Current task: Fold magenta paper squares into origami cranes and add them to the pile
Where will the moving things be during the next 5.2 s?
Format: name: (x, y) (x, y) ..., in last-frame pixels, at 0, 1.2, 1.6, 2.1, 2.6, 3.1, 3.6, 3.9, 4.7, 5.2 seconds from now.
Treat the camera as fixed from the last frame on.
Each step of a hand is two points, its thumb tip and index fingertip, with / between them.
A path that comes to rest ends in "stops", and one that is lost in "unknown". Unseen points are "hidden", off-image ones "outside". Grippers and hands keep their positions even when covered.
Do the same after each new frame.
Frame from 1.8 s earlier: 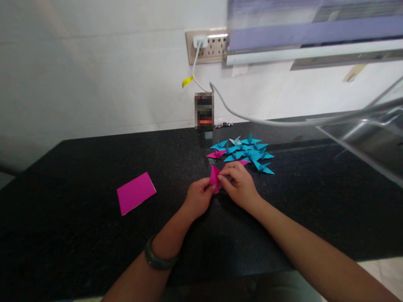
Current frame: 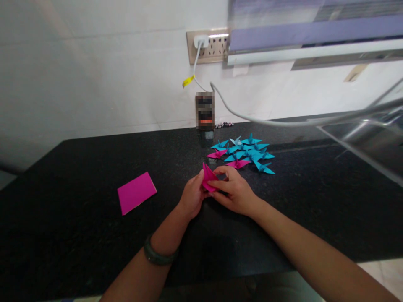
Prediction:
partly folded magenta paper crane: (209, 179) (218, 181) (218, 182) (216, 180) (214, 178) (214, 181) (217, 187) (218, 187) (209, 181) (219, 182)
left hand: (204, 171)/(213, 176) (216, 178)/(221, 184) (218, 180)/(224, 183) (216, 179)/(223, 176) (216, 179)/(221, 177) (214, 177)/(219, 177) (220, 182)/(222, 183) (220, 181)/(221, 188) (208, 174)/(208, 177) (220, 183)/(219, 182)
right hand: (214, 193)/(206, 185) (217, 180)/(219, 180) (218, 181)/(218, 181) (220, 175)/(214, 173) (218, 183)/(211, 170) (218, 190)/(208, 171) (217, 177)/(212, 182) (218, 176)/(214, 183) (210, 196)/(214, 185) (219, 176)/(217, 177)

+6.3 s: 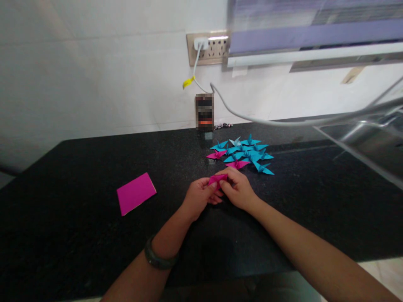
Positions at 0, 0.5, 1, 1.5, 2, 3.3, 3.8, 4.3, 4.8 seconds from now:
left hand: (221, 182)/(220, 185) (222, 184)/(221, 184) (221, 184)/(221, 184) (218, 181)/(217, 180) (216, 181)/(216, 177) (222, 187)/(220, 190) (221, 186)/(218, 189) (221, 185)/(219, 184) (222, 185)/(219, 185)
right hand: (223, 181)/(215, 178) (223, 176)/(217, 178) (230, 169)/(219, 176) (221, 179)/(216, 179) (226, 174)/(219, 179) (217, 181)/(220, 182) (224, 171)/(227, 183) (217, 179)/(216, 182) (227, 167)/(226, 187)

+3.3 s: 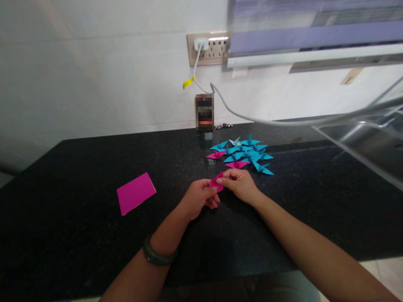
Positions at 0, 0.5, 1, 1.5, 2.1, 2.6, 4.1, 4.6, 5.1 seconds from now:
partly folded magenta paper crane: (217, 183) (217, 182) (217, 179) (218, 180) (219, 183) (216, 178) (215, 184) (219, 193) (211, 180)
left hand: (222, 186)/(219, 190) (220, 185)/(218, 188) (221, 184)/(219, 184) (221, 184)/(219, 185) (222, 187)/(220, 187) (219, 182)/(217, 181) (217, 180)/(217, 184) (222, 189)/(218, 193) (214, 181)/(212, 182)
right hand: (217, 180)/(219, 182) (223, 170)/(227, 183) (217, 179)/(215, 181) (226, 167)/(226, 187) (215, 179)/(219, 184) (222, 171)/(223, 178) (215, 178)/(221, 184) stops

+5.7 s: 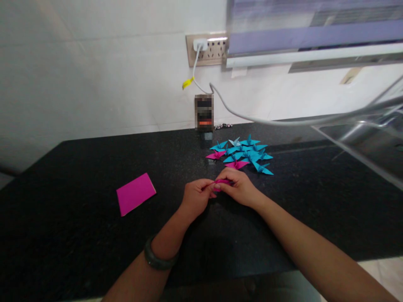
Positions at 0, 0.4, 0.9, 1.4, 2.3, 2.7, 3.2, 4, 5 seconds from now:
partly folded magenta paper crane: (219, 185) (217, 189) (217, 181) (215, 180) (214, 176) (213, 175) (212, 175) (214, 179) (213, 181)
right hand: (216, 185)/(216, 184) (217, 184)/(217, 188) (220, 176)/(221, 181) (220, 174)/(221, 181) (216, 183)/(217, 182) (216, 183)/(216, 182) (220, 181)/(217, 181) (219, 185)/(222, 190) (214, 182)/(217, 180)

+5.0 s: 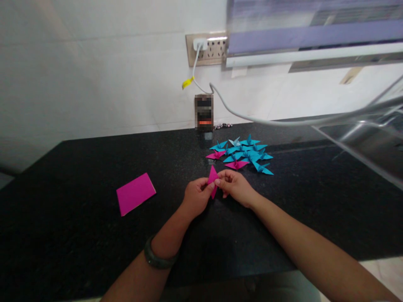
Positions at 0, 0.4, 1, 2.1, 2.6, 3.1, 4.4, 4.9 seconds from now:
left hand: (215, 183)/(216, 190) (217, 183)/(219, 186) (219, 185)/(218, 188) (215, 180)/(212, 181) (216, 181)/(216, 181) stops
right hand: (214, 182)/(217, 180) (216, 181)/(223, 184) (216, 180)/(223, 185) (216, 178)/(220, 182) (218, 180)/(214, 177) (218, 179)/(214, 177) (217, 180)/(213, 178) (218, 180)/(217, 183)

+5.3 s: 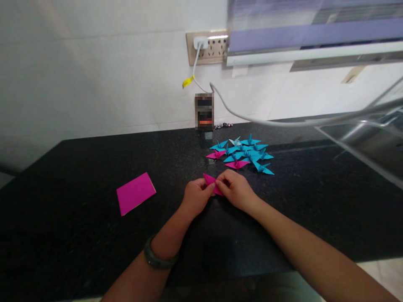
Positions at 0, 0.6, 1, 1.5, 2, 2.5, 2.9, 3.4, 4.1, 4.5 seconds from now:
partly folded magenta paper crane: (212, 185) (211, 182) (209, 180) (208, 180) (211, 185) (212, 184) (211, 184) (211, 186) (212, 174) (218, 180)
left hand: (216, 184)/(218, 186) (215, 182)/(217, 184) (213, 181)/(215, 182) (212, 178)/(213, 183) (213, 178)/(215, 182) (215, 179)/(214, 183) (213, 179)/(214, 184) (214, 179)/(213, 183) (212, 176)/(214, 179) (216, 180)/(219, 184)

